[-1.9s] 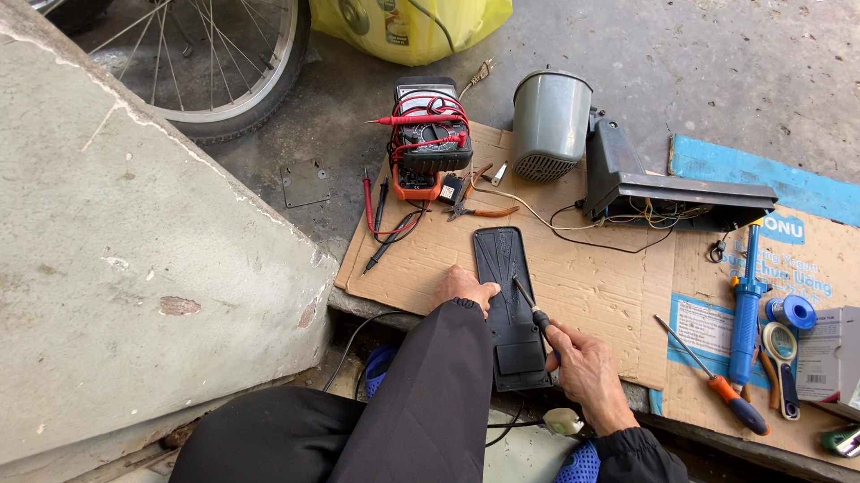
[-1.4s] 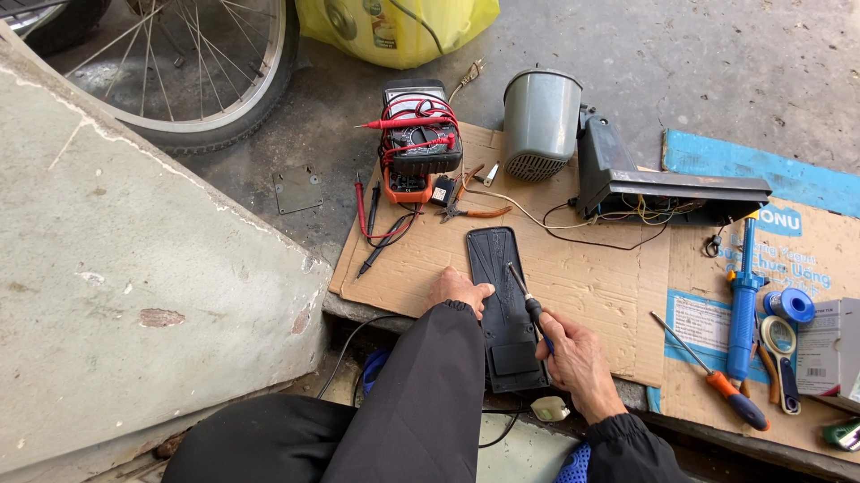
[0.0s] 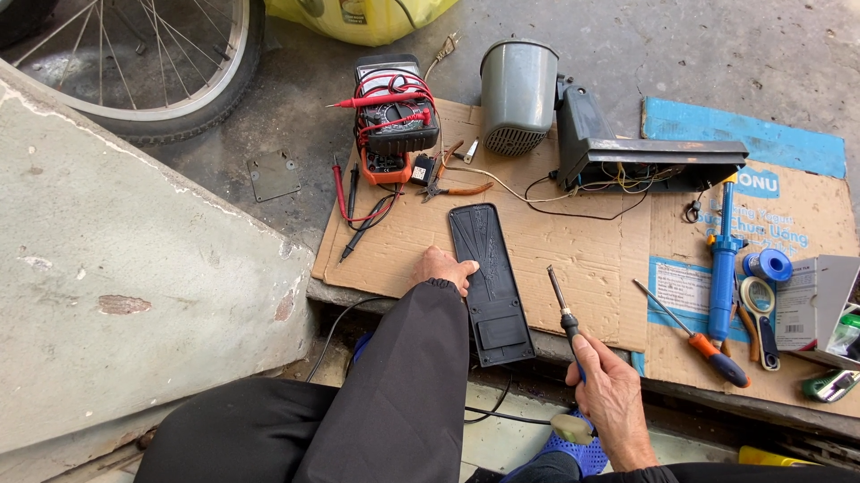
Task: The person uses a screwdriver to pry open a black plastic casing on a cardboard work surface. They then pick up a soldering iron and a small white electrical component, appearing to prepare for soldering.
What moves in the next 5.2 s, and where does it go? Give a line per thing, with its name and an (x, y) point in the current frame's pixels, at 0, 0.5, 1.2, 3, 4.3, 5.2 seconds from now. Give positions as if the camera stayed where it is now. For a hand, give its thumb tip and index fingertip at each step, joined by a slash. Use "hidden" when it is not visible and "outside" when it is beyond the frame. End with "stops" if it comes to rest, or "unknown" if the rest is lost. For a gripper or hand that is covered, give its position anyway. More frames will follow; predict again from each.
black plastic cover plate: (490, 284) (495, 280) (505, 263) (544, 263) (545, 373) (535, 383)
blue-handled soldering iron: (571, 327) (575, 319) (474, 275) (326, 184) stops
left hand: (476, 266)/(458, 267) (479, 259)/(462, 266) (487, 283)/(493, 304) (498, 262)/(464, 251) (543, 355)/(529, 331) (512, 326)/(509, 341)
right hand: (580, 341)/(570, 330) (584, 335)/(577, 324) (472, 316)/(471, 290) (550, 370)/(573, 351) (577, 375)/(563, 348) (567, 377)/(555, 357)

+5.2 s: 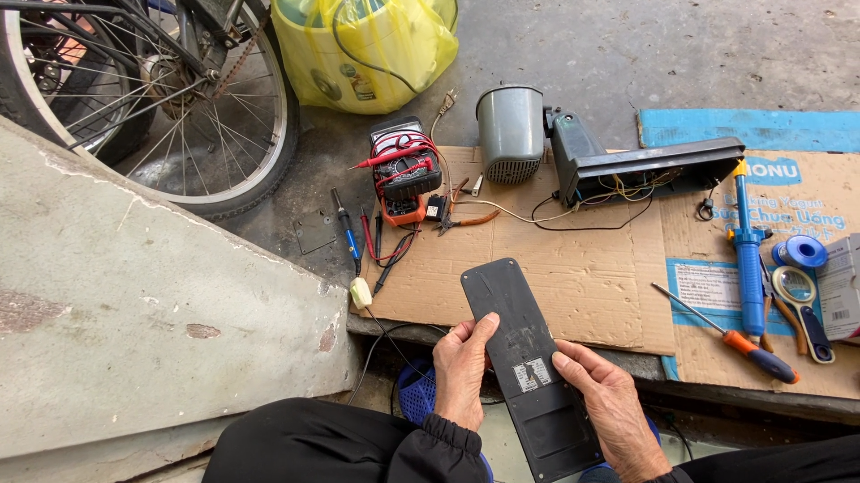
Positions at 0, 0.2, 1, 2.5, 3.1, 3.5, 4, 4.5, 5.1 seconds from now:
black plastic cover plate: (529, 369) (530, 371) (529, 376) (545, 303) (535, 309) (522, 327) (519, 332) stops
left hand: (495, 315)/(494, 329) (506, 321)/(507, 318) (483, 300)/(484, 300) (544, 374)/(527, 363) (528, 353)/(512, 338) (500, 314)/(495, 295) (496, 318)/(491, 302) stops
right hand: (554, 359)/(547, 344) (553, 360)/(544, 343) (556, 366)/(544, 350) (560, 342)/(550, 324) (558, 350)/(543, 336) (543, 371)/(532, 356) (541, 374)/(532, 364) stops

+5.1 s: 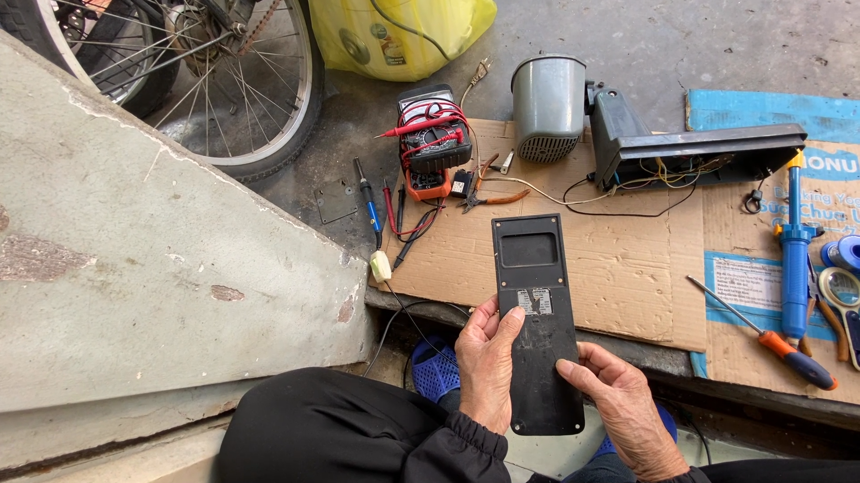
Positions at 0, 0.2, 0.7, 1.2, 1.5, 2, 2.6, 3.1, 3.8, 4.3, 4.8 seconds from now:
black plastic cover plate: (537, 325) (537, 325) (536, 327) (535, 326) (536, 326) (536, 326) (533, 324) (539, 321) (493, 268) (490, 260) outside
left hand: (519, 311)/(512, 294) (519, 311)/(512, 293) (518, 316)/(512, 294) (516, 316)/(511, 295) (516, 315)/(511, 294) (518, 315)/(512, 294) (518, 313)/(512, 296) (528, 317)/(528, 300) (499, 288)/(484, 280) (496, 280)/(492, 279) (468, 220)/(487, 220)
right hand: (560, 365)/(552, 360) (560, 366)/(553, 361) (562, 371)/(552, 359) (560, 373)/(551, 359) (560, 374)/(552, 360) (562, 377)/(553, 361) (556, 368)/(547, 355) (564, 351)/(546, 346) (607, 335)/(603, 329) (518, 326)/(533, 282) outside

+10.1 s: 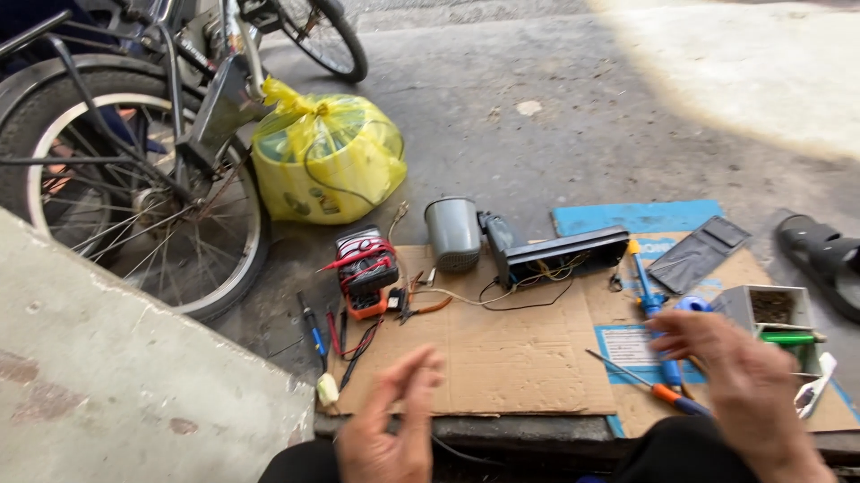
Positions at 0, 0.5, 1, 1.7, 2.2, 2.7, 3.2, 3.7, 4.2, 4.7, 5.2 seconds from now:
blue-handled soldering iron: (310, 322) (310, 322) (287, 329) (362, 306) (578, 437) (582, 438) (600, 443) (739, 448) (740, 454) (735, 453) (721, 457)
left hand: (424, 374)/(429, 346) (465, 389)/(470, 398) (299, 346)/(280, 359) (362, 343)/(367, 358) (552, 465)/outside (554, 468)/outside outside outside stops
right hand: (689, 325)/(654, 321) (578, 430)/(564, 394) (626, 383)/(613, 359) (765, 338)/(744, 331) unknown

